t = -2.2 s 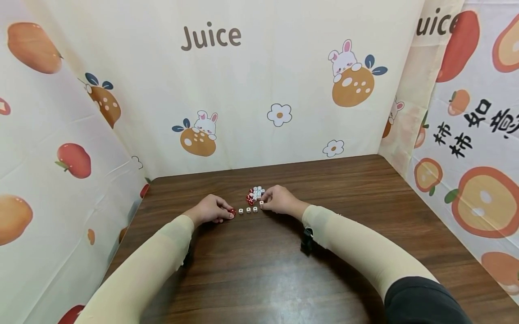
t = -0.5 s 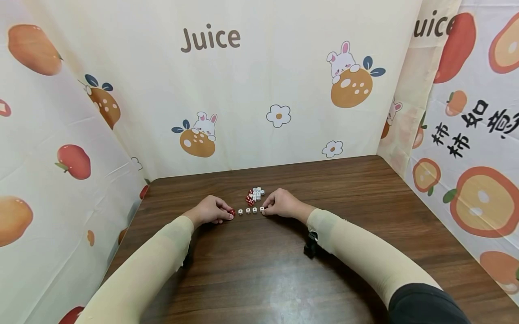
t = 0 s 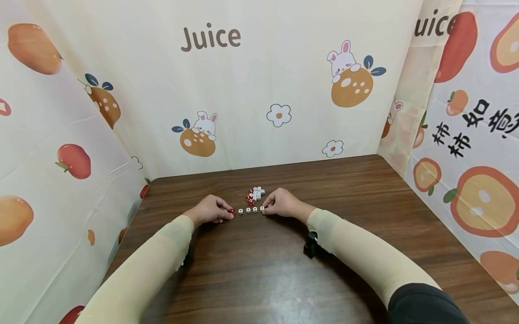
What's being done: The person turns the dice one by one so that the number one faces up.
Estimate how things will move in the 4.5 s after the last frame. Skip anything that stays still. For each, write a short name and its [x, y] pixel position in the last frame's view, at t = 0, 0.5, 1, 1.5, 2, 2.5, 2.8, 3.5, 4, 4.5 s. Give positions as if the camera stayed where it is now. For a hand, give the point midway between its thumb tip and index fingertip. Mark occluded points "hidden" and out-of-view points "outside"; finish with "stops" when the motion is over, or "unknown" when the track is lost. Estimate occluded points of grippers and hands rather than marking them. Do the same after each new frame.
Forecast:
right hand: [263, 214] [263, 213] [263, 203] stops

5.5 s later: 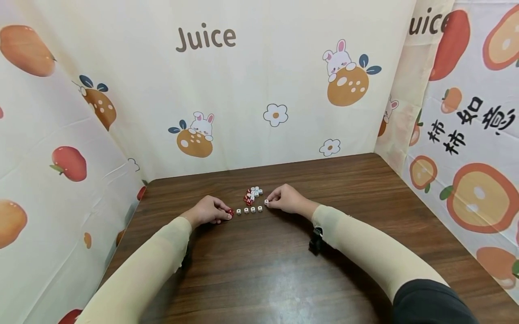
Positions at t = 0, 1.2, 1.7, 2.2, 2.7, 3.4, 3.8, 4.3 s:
right hand: [267, 206] [267, 212] [266, 212] [268, 207] [265, 194] stops

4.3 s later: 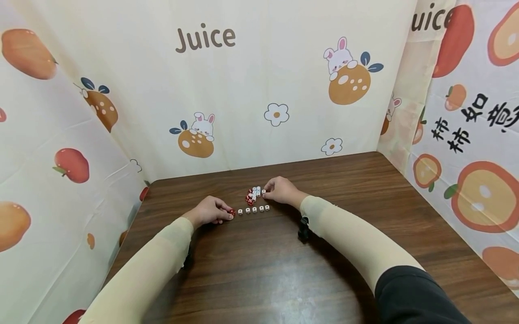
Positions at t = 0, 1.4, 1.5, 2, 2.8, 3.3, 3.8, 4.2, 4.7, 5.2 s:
small white die: [264, 192] [273, 197] [273, 199] [275, 204] stops
right hand: [264, 194] [273, 201] [273, 203] [275, 208] [275, 212] [275, 212] [275, 211] [275, 204] [267, 196] [259, 197]

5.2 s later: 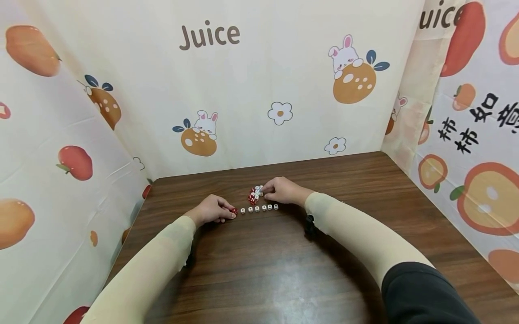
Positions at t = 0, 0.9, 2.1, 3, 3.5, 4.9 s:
small white die: [261, 192] [265, 193] [268, 193] [278, 194] [282, 201] [282, 205]
right hand: [262, 196] [265, 196] [269, 196] [279, 199] [283, 205] [285, 210]

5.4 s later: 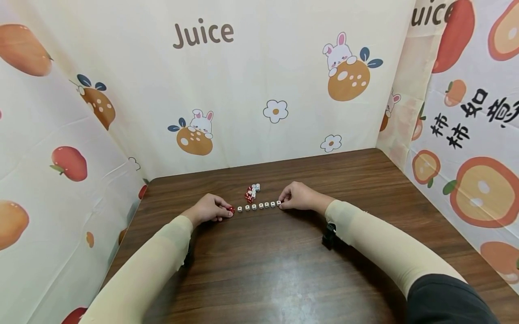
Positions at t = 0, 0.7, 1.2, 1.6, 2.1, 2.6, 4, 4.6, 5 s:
right hand: [281, 207] [281, 207] [281, 206] [277, 199] [271, 196] [266, 195] [260, 191] stops

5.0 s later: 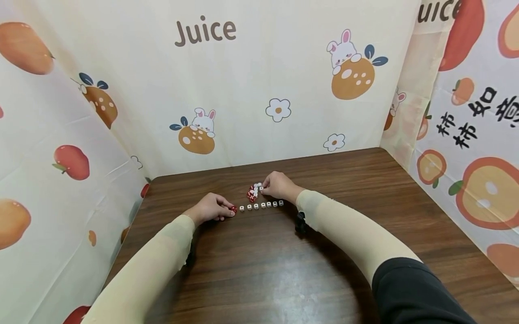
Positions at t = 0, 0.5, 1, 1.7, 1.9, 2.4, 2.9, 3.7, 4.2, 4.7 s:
small white die: [261, 189] [268, 188] [281, 190] [286, 198] [287, 199] stops
right hand: [261, 192] [269, 192] [282, 194] [288, 202] [288, 204] [289, 206] [289, 206] [289, 206] [286, 202] [275, 194]

